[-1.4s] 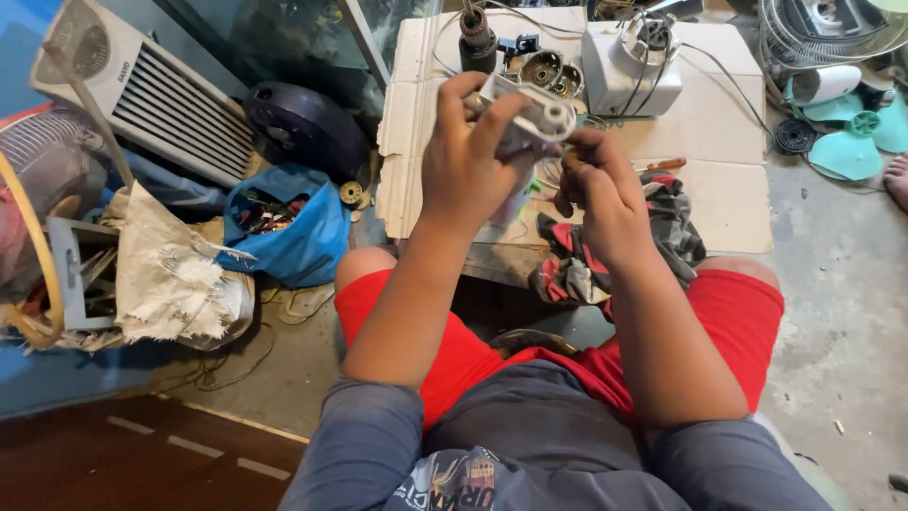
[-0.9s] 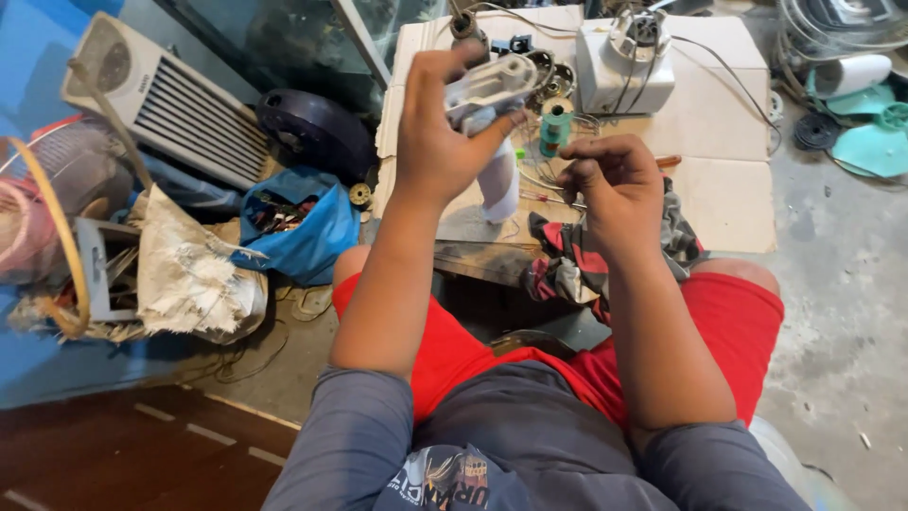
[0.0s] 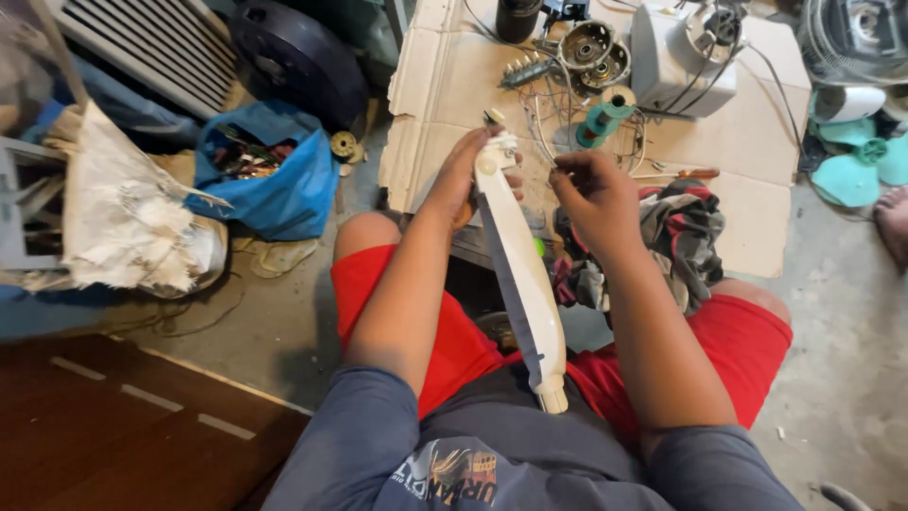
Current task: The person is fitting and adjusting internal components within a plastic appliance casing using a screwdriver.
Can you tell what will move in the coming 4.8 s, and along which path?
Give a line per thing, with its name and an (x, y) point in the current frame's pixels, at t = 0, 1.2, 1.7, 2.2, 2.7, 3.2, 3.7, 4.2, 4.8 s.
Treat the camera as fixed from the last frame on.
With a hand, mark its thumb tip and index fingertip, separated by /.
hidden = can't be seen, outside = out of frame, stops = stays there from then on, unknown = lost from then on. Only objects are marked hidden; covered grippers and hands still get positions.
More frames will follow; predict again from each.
white plastic fan casing with green panel: (519, 270) (513, 254) (521, 267) (531, 271) (529, 268) (528, 266) (536, 258) (542, 265) (546, 262)
red, grey and black cloth: (655, 248) (655, 248) (667, 236) (645, 221) (648, 214) (635, 209) (652, 211) (667, 222) (670, 217)
left hand: (484, 133)/(496, 126) (471, 143)/(490, 128) (478, 138)/(500, 132) (505, 142)/(518, 133) (498, 141)/(509, 138) (495, 139)/(510, 133) (510, 125)/(526, 113) (515, 128)/(530, 119) (511, 132)/(526, 125)
right hand: (555, 181)/(557, 165) (601, 201)/(619, 202) (606, 225)/(614, 215) (532, 170)/(521, 156) (551, 184)/(541, 184) (535, 157)/(522, 146) (537, 151)/(534, 143) (541, 156)/(545, 153) (561, 153)/(561, 157)

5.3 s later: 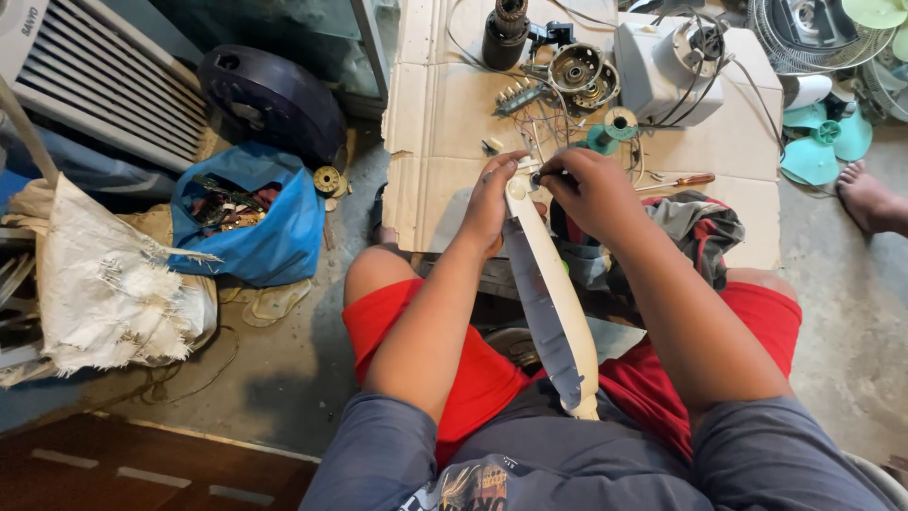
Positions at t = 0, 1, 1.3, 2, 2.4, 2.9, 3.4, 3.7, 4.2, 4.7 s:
white plastic fan casing with green panel: (549, 287) (546, 289) (548, 291) (548, 286) (549, 290) (554, 290) (542, 284) (517, 284) (499, 288) (509, 283)
left hand: (509, 163)/(521, 151) (514, 163)/(528, 151) (522, 162)/(535, 152) (519, 154)/(532, 145) (522, 161)/(535, 150) (529, 163)/(542, 149) (499, 167)/(514, 155) (449, 176)/(467, 155) (415, 191)/(440, 163) (435, 180)/(458, 154)
right hand: (547, 176)/(545, 169) (543, 184)/(545, 179) (542, 186)/(545, 176) (542, 192)/(537, 180) (539, 185)/(552, 182) (553, 187)/(550, 184) (570, 203)/(570, 196) (624, 224)/(622, 221) (552, 250)/(559, 241) (556, 267)/(570, 250)

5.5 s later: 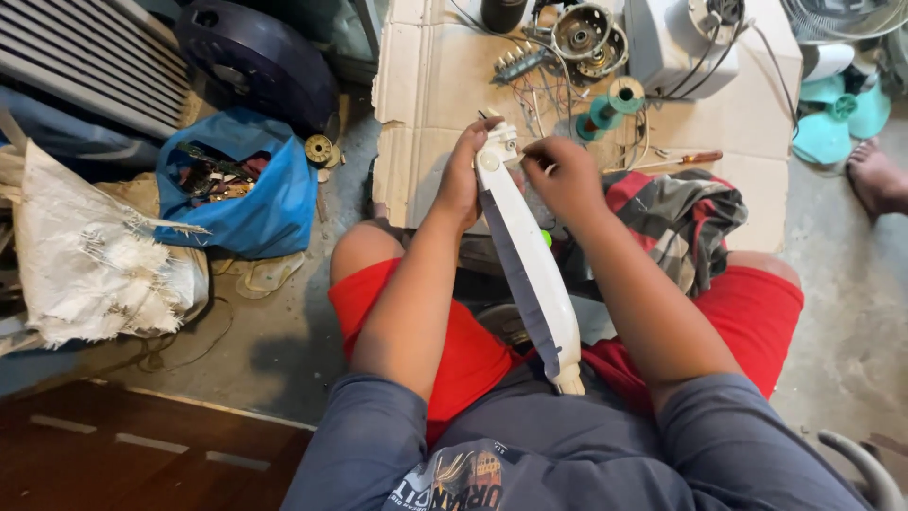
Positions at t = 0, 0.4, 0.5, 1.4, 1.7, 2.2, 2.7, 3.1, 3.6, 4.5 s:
right hand: (529, 164)/(529, 154) (526, 140)/(524, 136) (523, 141)/(524, 136) (530, 137)/(526, 146) (527, 142)/(523, 147) (529, 143)/(530, 138) (529, 141)/(533, 136) (564, 186)/(569, 173) (574, 180)/(582, 172) (635, 104)/(665, 72)

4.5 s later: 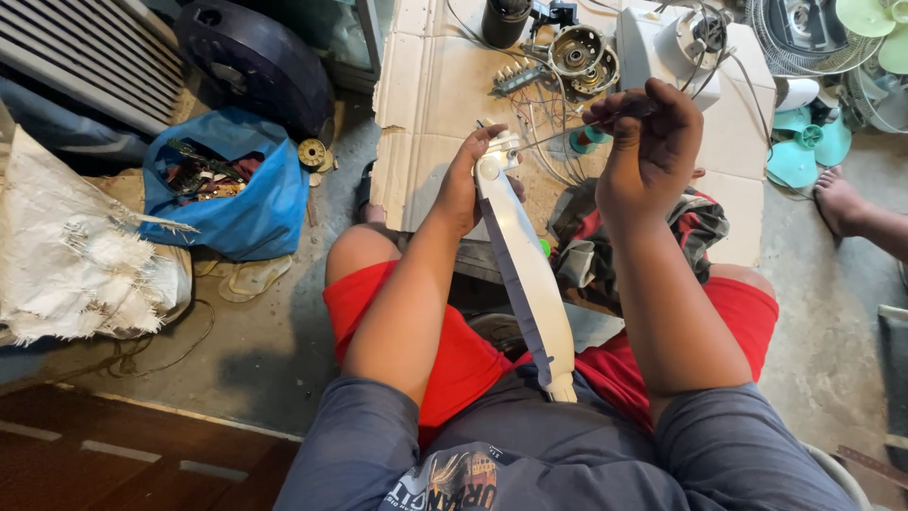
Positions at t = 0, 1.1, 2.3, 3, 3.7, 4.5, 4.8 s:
right hand: (624, 117)/(652, 89) (588, 116)/(621, 90) (617, 123)/(625, 79) (610, 109)/(623, 75) (587, 118)/(631, 100) (586, 117)/(639, 104) (607, 114)/(679, 102)

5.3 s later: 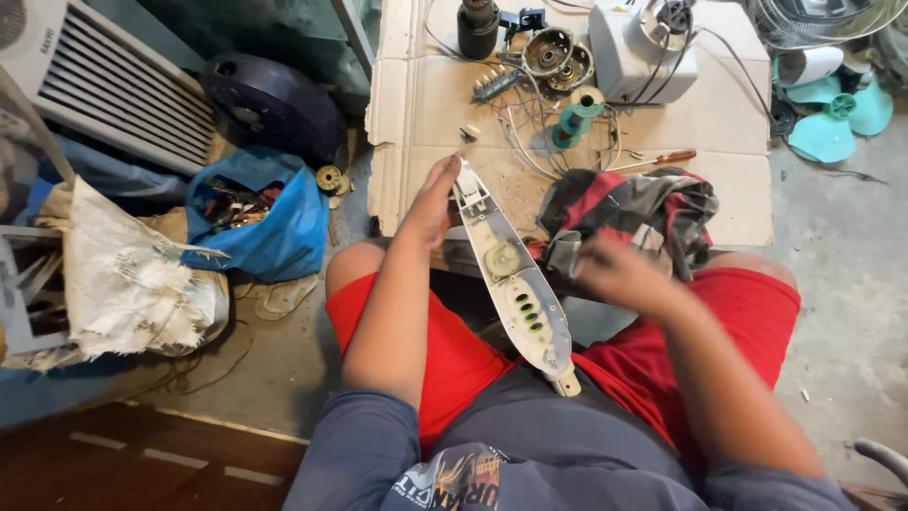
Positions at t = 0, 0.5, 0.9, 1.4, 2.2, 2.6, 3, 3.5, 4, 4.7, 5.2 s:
white plastic fan casing with green panel: (511, 277) (528, 253) (533, 257) (552, 277) (547, 302) stops
long screwdriver with clear handle: (596, 258) (638, 259) (683, 260) (759, 261) (668, 299) (663, 302) (670, 303) (670, 301) (675, 312) (664, 320) (644, 315)
left hand: (450, 158)/(455, 154) (475, 187)/(494, 175) (480, 210)/(518, 198) (490, 241)/(554, 227) (495, 278)/(558, 260) (498, 289)/(553, 261) (502, 297)/(574, 276) (502, 279)/(566, 266) (505, 282)/(543, 251) (510, 279)/(536, 250) (506, 273)/(536, 253)
right hand: (581, 278)/(580, 258) (580, 312)/(572, 301) (590, 322)/(579, 304) (786, 262)/(809, 246) (742, 343)/(760, 301) (770, 342)/(776, 299) (798, 354)/(796, 302) (751, 345)/(778, 307) (747, 367)/(778, 322) (676, 346)/(720, 301) (639, 316)/(717, 321)

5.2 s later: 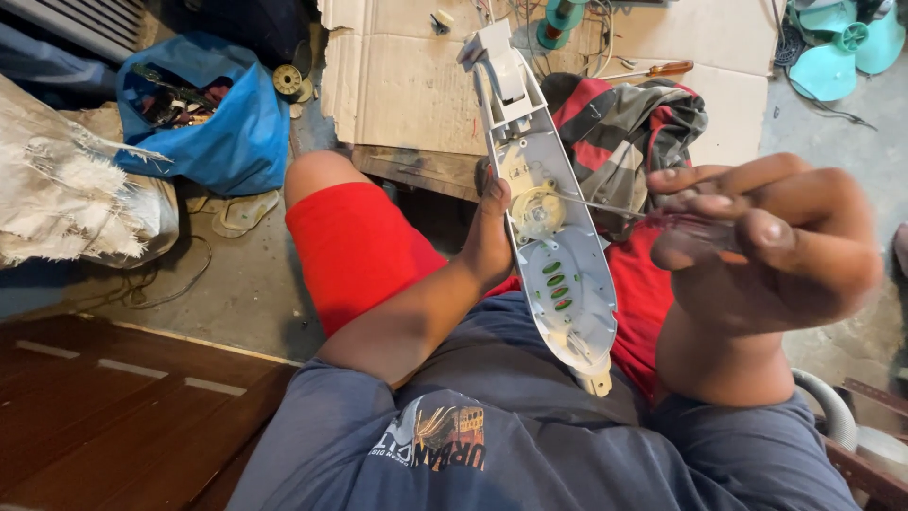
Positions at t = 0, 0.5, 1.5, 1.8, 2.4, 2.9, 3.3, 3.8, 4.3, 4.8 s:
white plastic fan casing with green panel: (542, 213) (542, 212) (537, 207) (544, 207) (530, 202) (530, 201) (529, 207) (528, 207) (528, 208) (466, 187)
long screwdriver with clear handle: (664, 224) (648, 160) (598, 130) (599, 124) (597, 130) (638, 148) (664, 159) (654, 146) (660, 138) (634, 155)
left hand: (497, 181)/(533, 161) (489, 171)/(533, 161) (479, 147)/(517, 135) (440, 167)/(469, 157) (480, 153)/(524, 142) (479, 160)/(524, 151) (499, 151)/(517, 135) (499, 153)/(514, 135) (498, 152)/(513, 135) (411, 137)/(436, 117)
right hand: (655, 226)/(764, 231) (650, 143)/(703, 141) (679, 115)/(689, 75) (682, 125)/(690, 69) (671, 118)/(684, 80) (719, 132)/(735, 108) (526, 169)/(544, 165) (532, 180)/(541, 168) (528, 173)/(550, 166) (523, 128)/(523, 118)

